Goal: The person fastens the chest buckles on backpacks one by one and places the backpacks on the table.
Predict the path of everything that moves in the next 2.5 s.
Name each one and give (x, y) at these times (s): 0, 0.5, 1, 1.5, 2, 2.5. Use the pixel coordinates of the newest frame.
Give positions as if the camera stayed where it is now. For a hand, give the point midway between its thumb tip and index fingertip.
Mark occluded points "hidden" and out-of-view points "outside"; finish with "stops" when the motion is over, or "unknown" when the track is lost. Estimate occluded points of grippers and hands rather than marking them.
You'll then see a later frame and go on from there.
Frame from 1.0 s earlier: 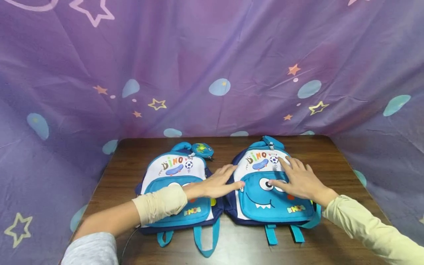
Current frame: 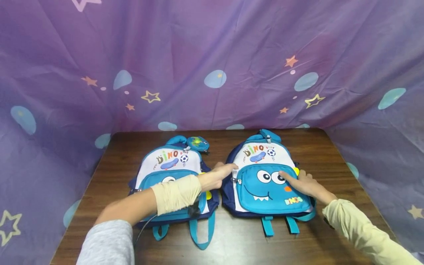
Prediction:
larger blue dinosaur backpack: (263, 177) (266, 178) (273, 176) (274, 167) (261, 179) (265, 169)
left hand: (240, 168) (239, 167) (246, 155) (268, 128) (271, 123) (245, 109)
right hand: (297, 172) (299, 172) (300, 171) (285, 131) (264, 124) (284, 138)

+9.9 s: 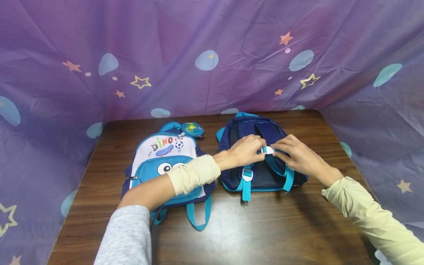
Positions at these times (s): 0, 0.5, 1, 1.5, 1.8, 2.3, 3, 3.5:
smaller blue dinosaur backpack with round pouch: (168, 170) (168, 170) (168, 170) (168, 170) (168, 170) (168, 170) (170, 162) (168, 150)
left hand: (268, 152) (261, 156) (221, 153) (173, 153) (136, 157) (138, 166) (152, 151) (153, 131)
right hand: (277, 151) (271, 159) (234, 153) (200, 155) (199, 152) (204, 158) (203, 161) (202, 156)

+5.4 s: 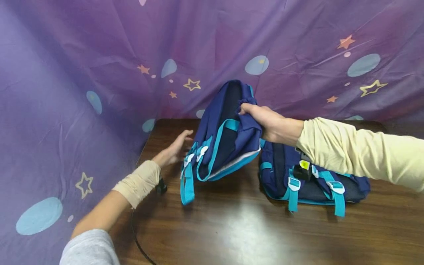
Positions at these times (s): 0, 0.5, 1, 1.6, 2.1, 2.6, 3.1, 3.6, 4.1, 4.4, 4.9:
smaller blue dinosaur backpack with round pouch: hidden (224, 131) (221, 146) (219, 156) (216, 161) stops

